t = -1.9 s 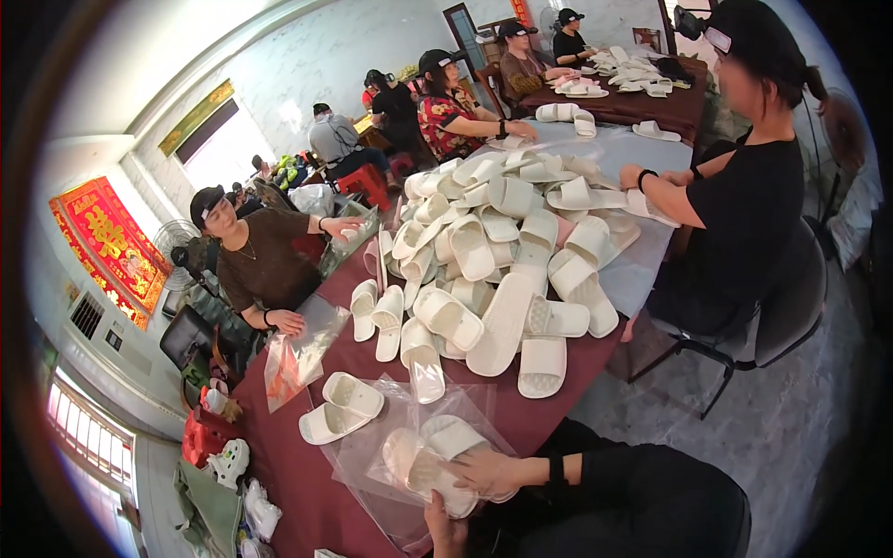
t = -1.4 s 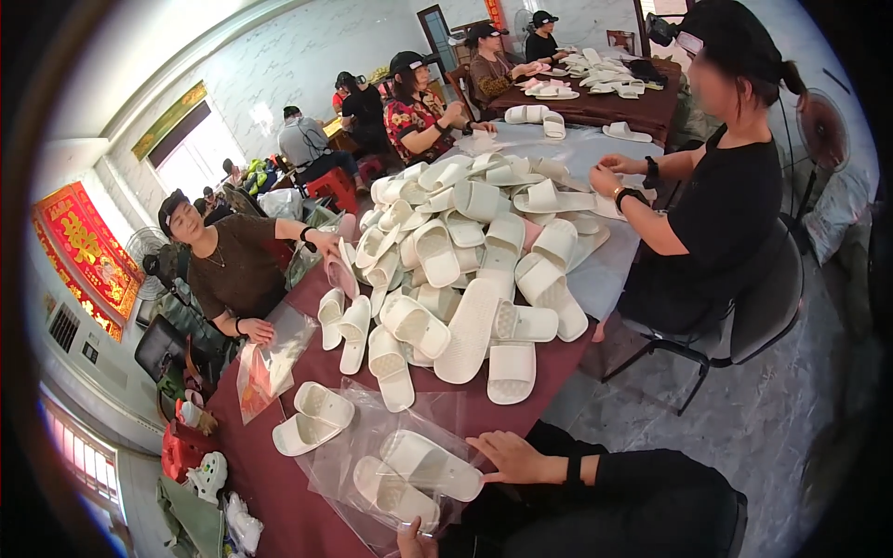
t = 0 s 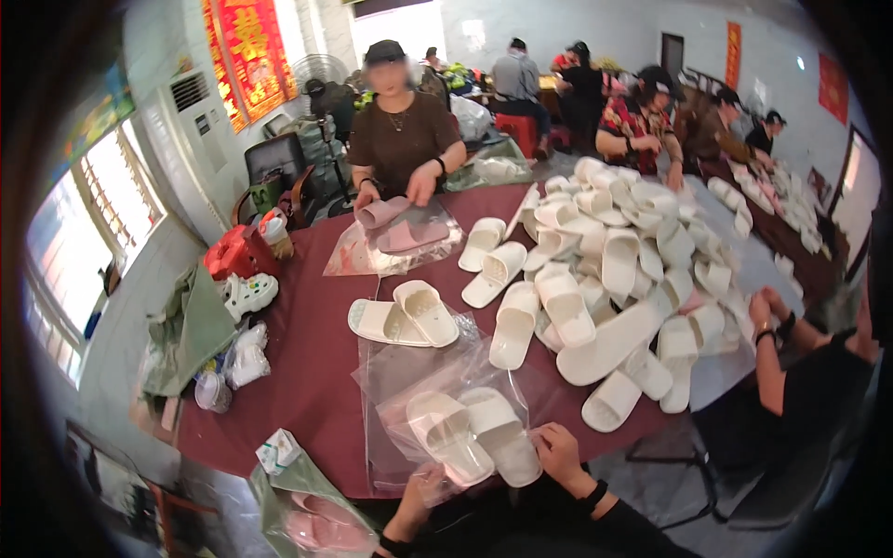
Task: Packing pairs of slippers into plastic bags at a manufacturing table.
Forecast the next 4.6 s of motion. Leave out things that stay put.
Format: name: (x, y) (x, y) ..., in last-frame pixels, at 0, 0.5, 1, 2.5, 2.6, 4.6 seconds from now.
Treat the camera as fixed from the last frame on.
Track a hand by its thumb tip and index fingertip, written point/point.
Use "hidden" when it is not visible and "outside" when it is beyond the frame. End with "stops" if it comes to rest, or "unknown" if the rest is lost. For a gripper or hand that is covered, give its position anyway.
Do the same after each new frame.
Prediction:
pair of white slippers: (472, 437) (482, 472) (495, 415) (480, 436) (483, 434) (320, 532)
clear plastic bag: (453, 418) (464, 463) (481, 424) (494, 410) (496, 411) (322, 548)
green woven sack: (310, 509) (310, 509) hidden hidden hidden (332, 518)
left hand: (444, 470)/(453, 472) (384, 461)/(411, 486) (340, 435)/(377, 419) (353, 491)/(345, 469) (347, 515)/(346, 513) outside
right hand: (537, 436)/(535, 432) (607, 404)/(604, 411) (607, 348)/(597, 353) (507, 462)/(501, 454) (519, 451)/(507, 445) (382, 547)/(352, 549)

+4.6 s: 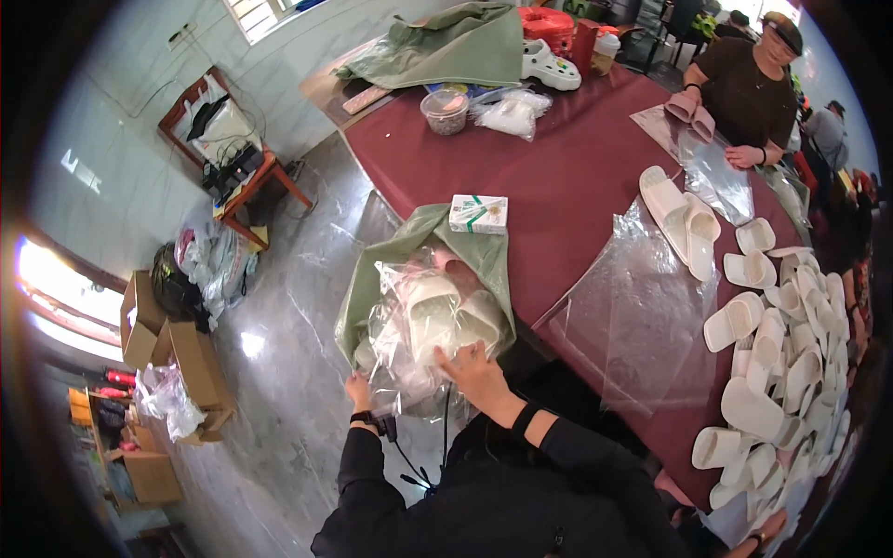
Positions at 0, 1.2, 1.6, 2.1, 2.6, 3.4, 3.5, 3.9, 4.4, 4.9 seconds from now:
pair of white slippers: (446, 321) (417, 316) (430, 327) stops
green woven sack: (423, 300) (402, 300) (410, 304) (414, 303) (409, 307) (408, 317) (421, 312) (474, 333) (456, 330) (456, 330)
clear plastic bag: (635, 310) (635, 310) (635, 310) (635, 310) (635, 310) (635, 310) (635, 310) (635, 310) (644, 312) (653, 324)
left hand: (355, 372)/(357, 375) (396, 382)/(397, 374) (416, 374)/(416, 369) (413, 381)/(409, 376) (373, 393)/(365, 385) (316, 340)/(287, 316) (320, 348)/(292, 321) (452, 330)/(452, 302) (603, 348)/(622, 319) (596, 316)/(600, 288)
right hand: (456, 370)/(432, 351) (457, 359)/(466, 320) (473, 363)/(483, 333) (495, 379)/(500, 376) (496, 381)/(490, 377) (499, 388)/(500, 384) (492, 392)/(492, 389) (539, 352)/(548, 327) (595, 379)/(617, 350) (586, 362)/(596, 336)

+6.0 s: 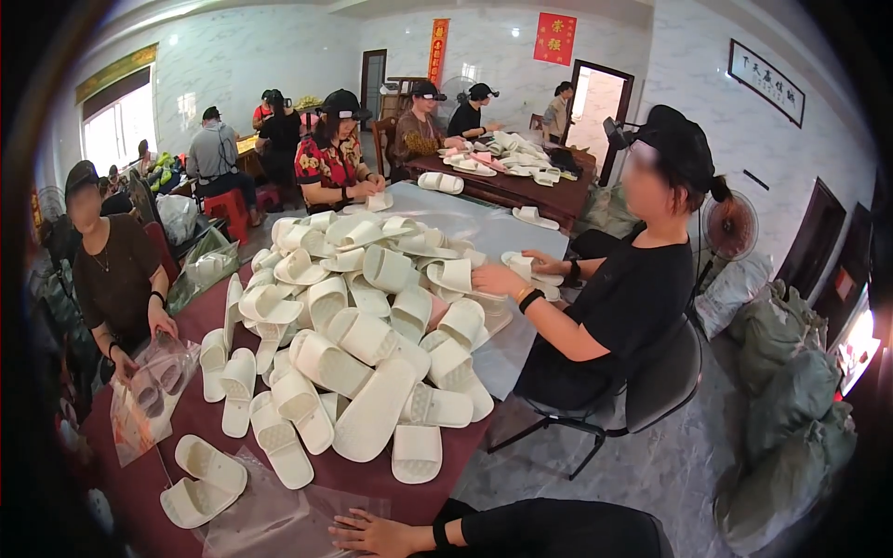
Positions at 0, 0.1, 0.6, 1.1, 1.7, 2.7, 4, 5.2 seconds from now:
pair of white slippers: (290, 424) (290, 424) (290, 424) (290, 424) (290, 424) (294, 419) outside outside
clear plastic bag: (286, 523) (286, 523) (286, 523) (286, 523) (286, 523) (286, 523) (286, 523) outside
left hand: outside outside outside outside outside/(329, 557) outside outside outside

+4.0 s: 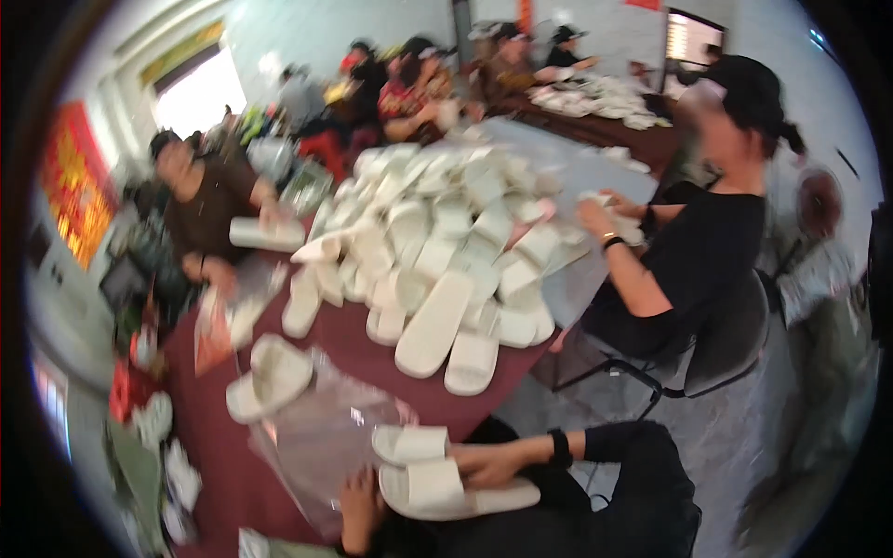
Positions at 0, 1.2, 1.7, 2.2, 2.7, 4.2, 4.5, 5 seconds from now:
pair of white slippers: (440, 474) (458, 499) (431, 492) (425, 450) (412, 438) (358, 408) (370, 408) (400, 417)
clear plastic bag: (328, 439) (332, 436) (325, 443) (328, 436) (335, 422) (341, 413) (365, 406) (382, 397)
left hand: (384, 493)/(373, 467) (387, 493)/(379, 476) (363, 478)/(360, 475) (375, 467)/(366, 450) (375, 474)/(361, 455) (419, 484)/(428, 465) (418, 470)/(422, 449) (410, 489)/(394, 470)
right hand: (461, 489)/(430, 481) (486, 498)/(452, 499) (451, 505)/(448, 492) (433, 472)/(426, 462) (410, 458)/(407, 443) (360, 438)/(349, 420) (376, 439)/(363, 421) (419, 454)/(399, 428)

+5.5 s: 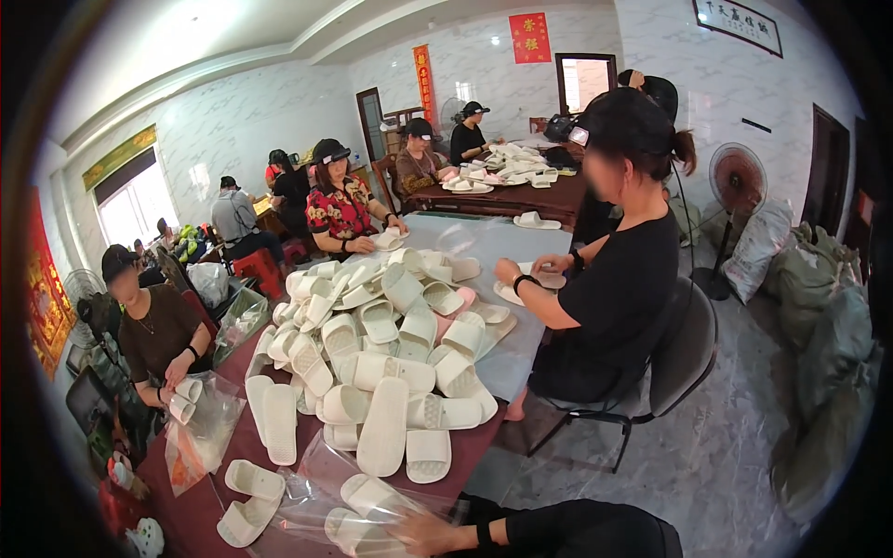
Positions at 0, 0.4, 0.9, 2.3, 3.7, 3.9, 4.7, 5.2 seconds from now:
pair of white slippers: (377, 519) (355, 524) (329, 535) outside stops
clear plastic bag: (356, 505) (340, 518) (318, 537) hidden hidden hidden hidden hidden
left hand: outside outside outside/(350, 556) unknown
right hand: (406, 551)/(381, 533) (393, 544)/(367, 525) (384, 505)/(371, 493) outside (406, 546)/(383, 531) (402, 538)/(382, 520) (433, 444)/(438, 414) (430, 450)/(441, 429)

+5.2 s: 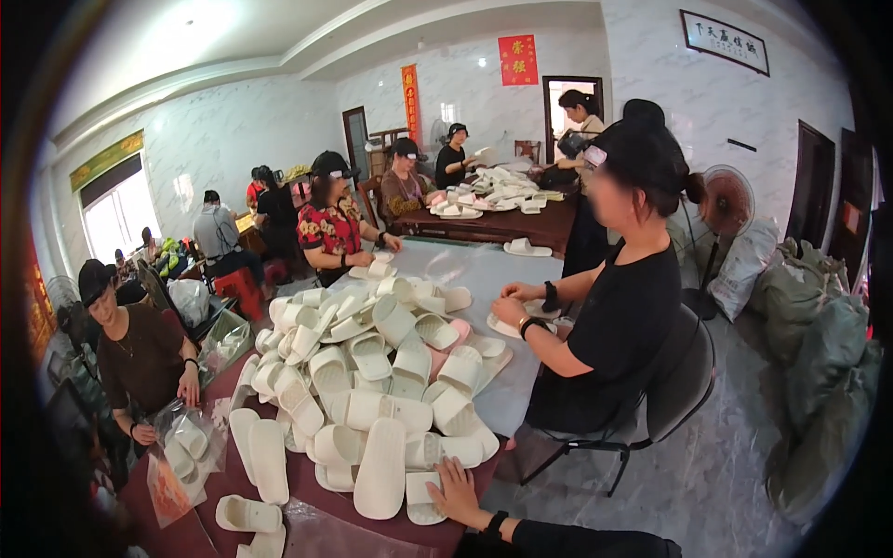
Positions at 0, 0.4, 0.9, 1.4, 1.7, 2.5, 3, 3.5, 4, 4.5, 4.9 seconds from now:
pair of white slippers: (251, 526) (251, 526) (251, 526) (251, 526) (253, 537) (278, 528) (274, 544) outside (370, 554) (369, 555) (353, 552)
right hand: (428, 486)/(438, 465) (428, 487)/(439, 465) (424, 482)/(438, 454) (332, 549)/(319, 528) (285, 555)/(273, 538) outside/(261, 524) (249, 550)/(248, 543) outside (341, 554)/(338, 553) outside outside/(351, 556)

